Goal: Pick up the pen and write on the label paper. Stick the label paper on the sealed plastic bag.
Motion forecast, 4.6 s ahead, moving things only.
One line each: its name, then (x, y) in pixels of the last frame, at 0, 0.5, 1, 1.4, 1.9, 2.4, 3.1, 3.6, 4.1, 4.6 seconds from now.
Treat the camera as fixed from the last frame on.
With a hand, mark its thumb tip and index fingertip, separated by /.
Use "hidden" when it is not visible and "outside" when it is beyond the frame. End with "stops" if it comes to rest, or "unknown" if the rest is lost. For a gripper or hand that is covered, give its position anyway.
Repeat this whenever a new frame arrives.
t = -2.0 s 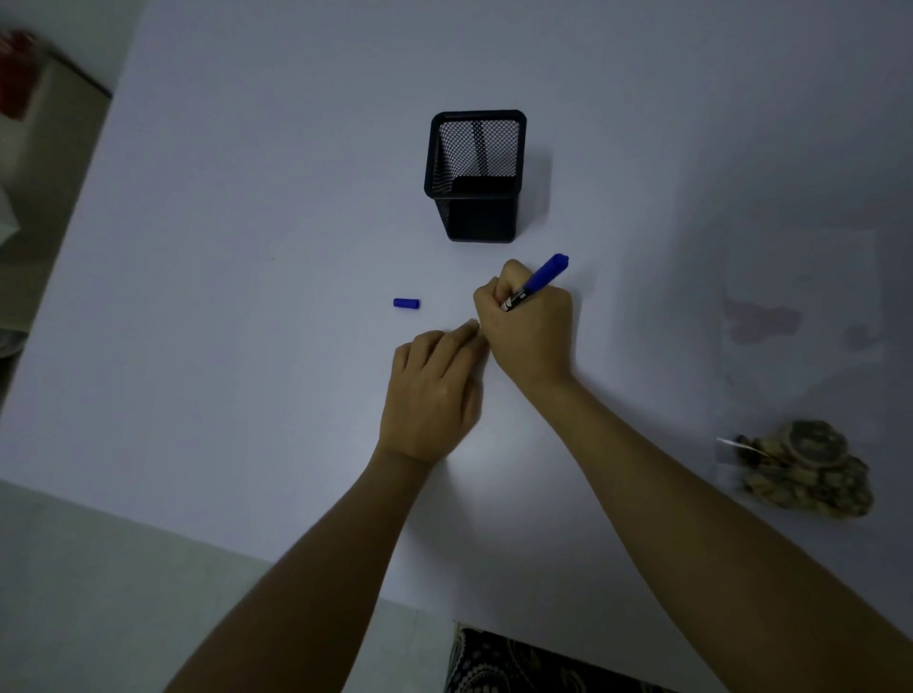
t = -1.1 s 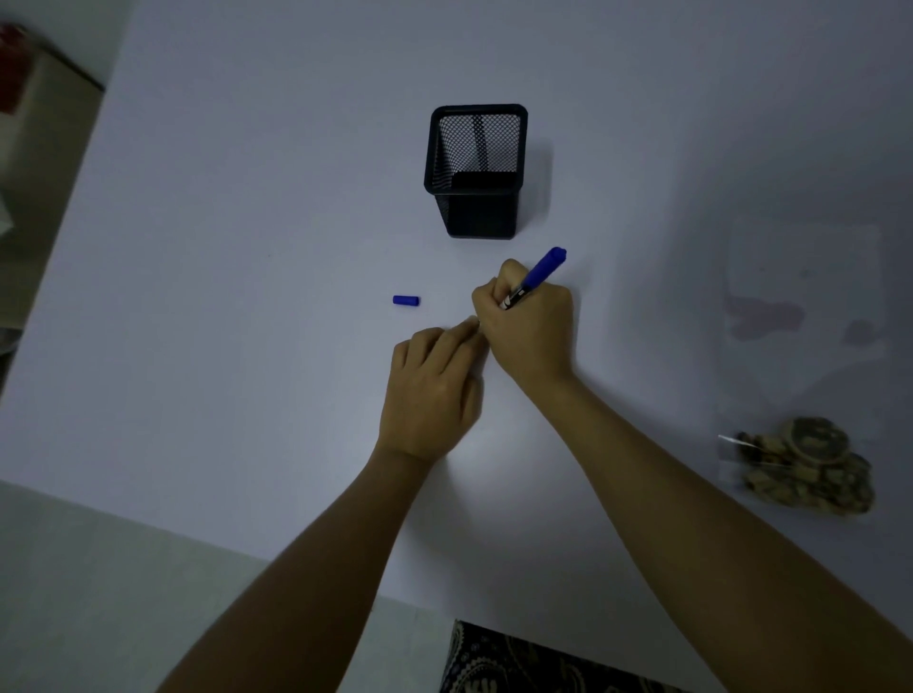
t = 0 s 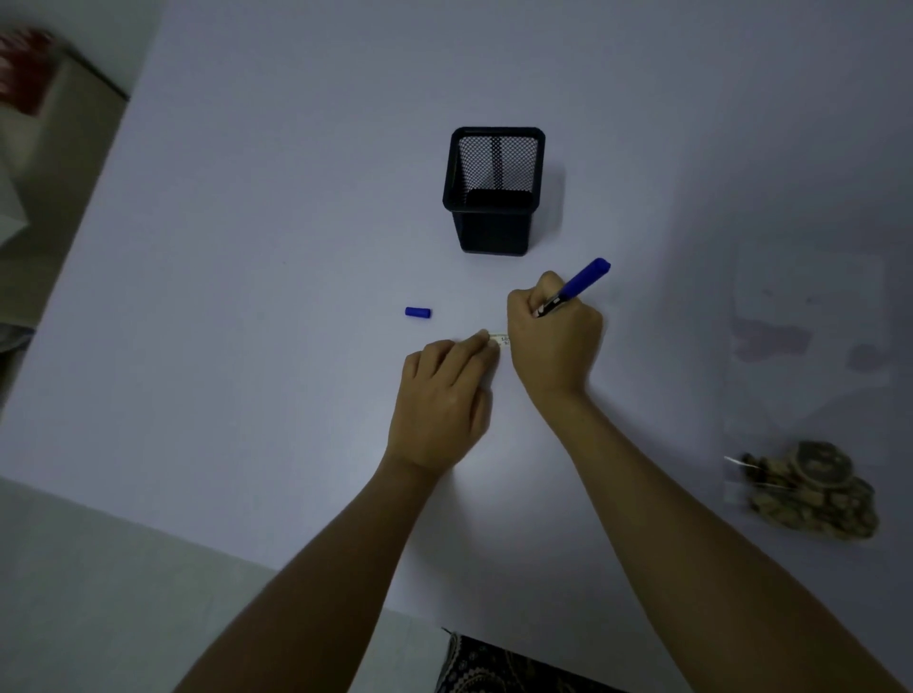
blue marker pen: (571, 289) (608, 275) (635, 275) (639, 280) (568, 250) (592, 144) (613, 10) (536, 101) (504, 184) (506, 195)
small blue pen cap: (418, 312) (418, 312) (418, 312) (425, 314) (444, 269) (462, 186) (529, 137) (471, 114) hidden hidden
left hand: (481, 378)/(488, 343) (486, 380)/(490, 345) (489, 372)/(489, 354) (412, 337)/(426, 301) (416, 269)/(429, 266) (419, 188)/(441, 177) (487, 156)/(477, 113) (412, 104)/(412, 71) (447, 264)/(443, 251) (493, 344)/(483, 313)
right hand: (529, 288)/(531, 314) (545, 280)/(552, 305) (569, 289)/(583, 310) (548, 259)/(574, 308) (499, 245)/(476, 249) (529, 78)/(451, 156) outside/(536, 90) (587, 80)/(575, 99) (528, 181)/(537, 171) (527, 325)/(562, 339)

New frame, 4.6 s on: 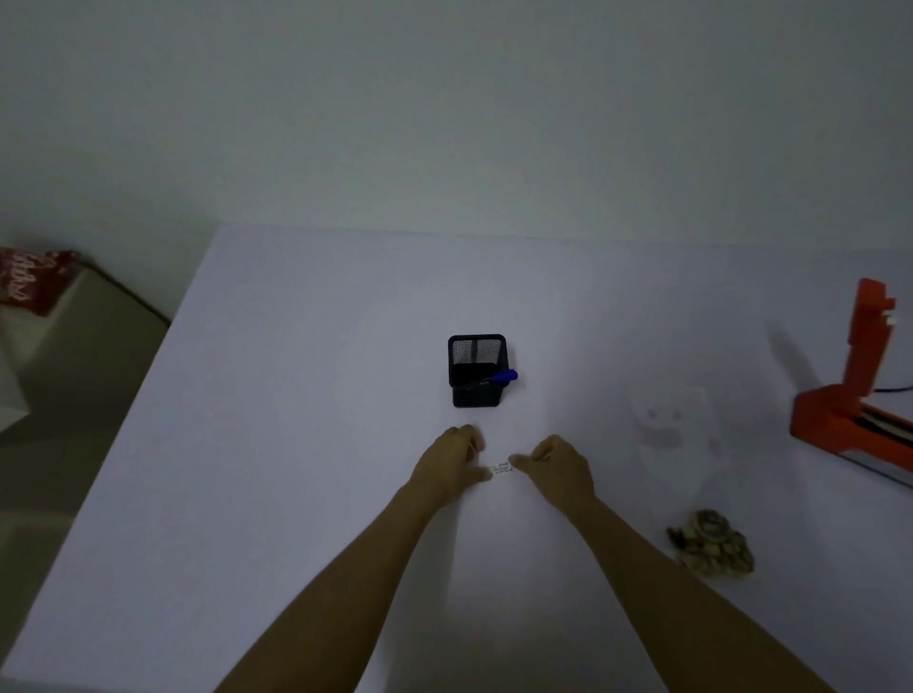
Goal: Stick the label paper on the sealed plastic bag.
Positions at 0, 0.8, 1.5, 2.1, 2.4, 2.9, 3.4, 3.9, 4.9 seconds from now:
small white label sticker: (501, 469) (505, 470) (489, 434) (497, 348) (490, 350) (484, 347) (474, 339) (455, 321) (461, 344)
left hand: (490, 473)/(479, 451) (494, 469)/(488, 462) (482, 431)/(479, 430) (493, 351)/(485, 342) (491, 357)/(488, 340) (476, 341)/(483, 324) (471, 333)/(471, 331) (440, 307)/(459, 309) (468, 341)/(462, 335)
right hand: (511, 456)/(536, 463) (509, 465)/(538, 471) (504, 427)/(495, 435) (505, 338)/(487, 346) (502, 340)/(481, 350) (499, 338)/(479, 340) (483, 335)/(470, 330) (475, 327)/(466, 314) (473, 323)/(458, 334)

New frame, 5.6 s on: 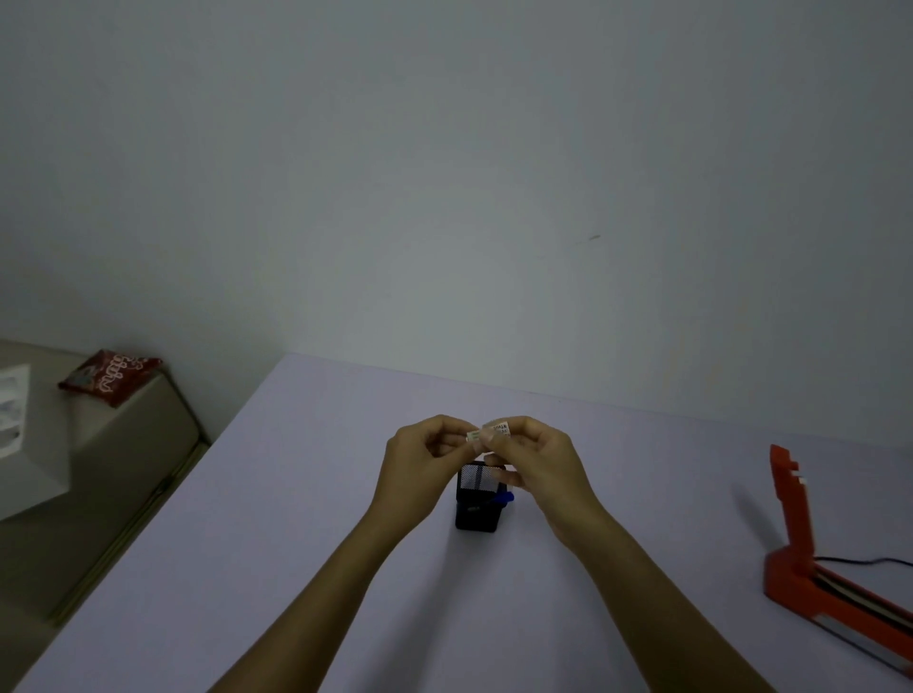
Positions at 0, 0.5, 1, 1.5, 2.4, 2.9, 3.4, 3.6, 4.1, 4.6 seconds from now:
small white label sticker: (491, 433) (490, 434) (480, 431) (489, 448) (539, 486) (593, 466) (686, 535) (687, 559) (669, 594) (661, 593)
white label backing strip: hidden hidden hidden (473, 454) hidden hidden (453, 597) stops
left hand: (481, 439)/(478, 434) (473, 435)/(476, 431) (474, 433)/(477, 428) (450, 453)/(458, 450) (490, 530)/(496, 508) (580, 472)/(574, 460) (672, 526)/(671, 510) (667, 554)/(671, 550) (655, 585)/(655, 593) (648, 587)/(645, 590)
right hand: (485, 430)/(483, 433) (484, 430)/(498, 427) (481, 428)/(481, 431) (502, 439)/(496, 441) (551, 478)/(546, 482) (614, 464)/(580, 471) (696, 540)/(688, 539) (701, 556)/(695, 562) (677, 589)/(683, 597) (670, 591)/(685, 603)

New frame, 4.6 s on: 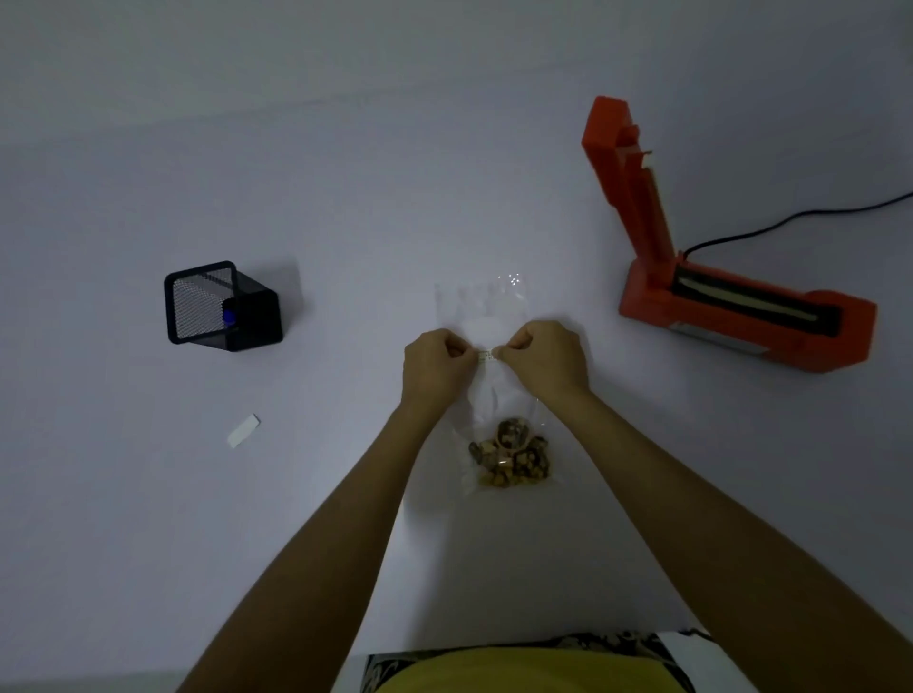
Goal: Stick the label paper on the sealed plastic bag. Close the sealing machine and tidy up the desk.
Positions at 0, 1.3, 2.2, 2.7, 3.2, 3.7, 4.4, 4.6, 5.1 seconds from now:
small white label sticker: (485, 353) (493, 355) (488, 359) (481, 364) (416, 244) (410, 189) stops
clear plastic bag with brown dried pieces: (496, 397) (496, 397) (496, 397) (495, 406) (441, 286) (421, 238) stops
left hand: (471, 350)/(469, 354) (474, 345)/(458, 347) (472, 354)/(458, 348) (427, 394)/(421, 388) (391, 306)/(400, 304) (377, 234)/(367, 234) (518, 274)/(509, 251) (610, 278)/(587, 219) (642, 261)/(617, 200)
right hand: (495, 348)/(512, 357) (505, 344)/(520, 346) (497, 356)/(513, 353) (515, 412)/(523, 403) (458, 295)/(456, 287) (435, 217)/(457, 211) (718, 418)/(749, 387) (844, 411)/(904, 366) (820, 370)/(832, 319)

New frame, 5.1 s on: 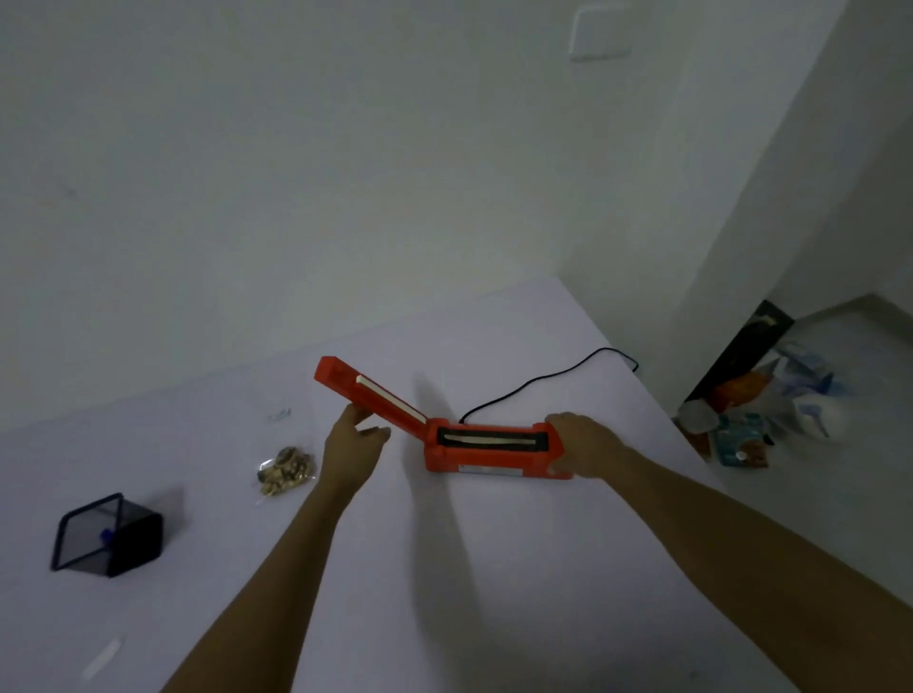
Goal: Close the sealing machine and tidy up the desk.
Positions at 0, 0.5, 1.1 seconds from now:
left hand: (385, 430)/(370, 399) (471, 460)/(481, 419) (445, 467)/(452, 412)
right hand: (548, 476)/(549, 440) (550, 476)/(545, 429) (544, 466)/(539, 421)

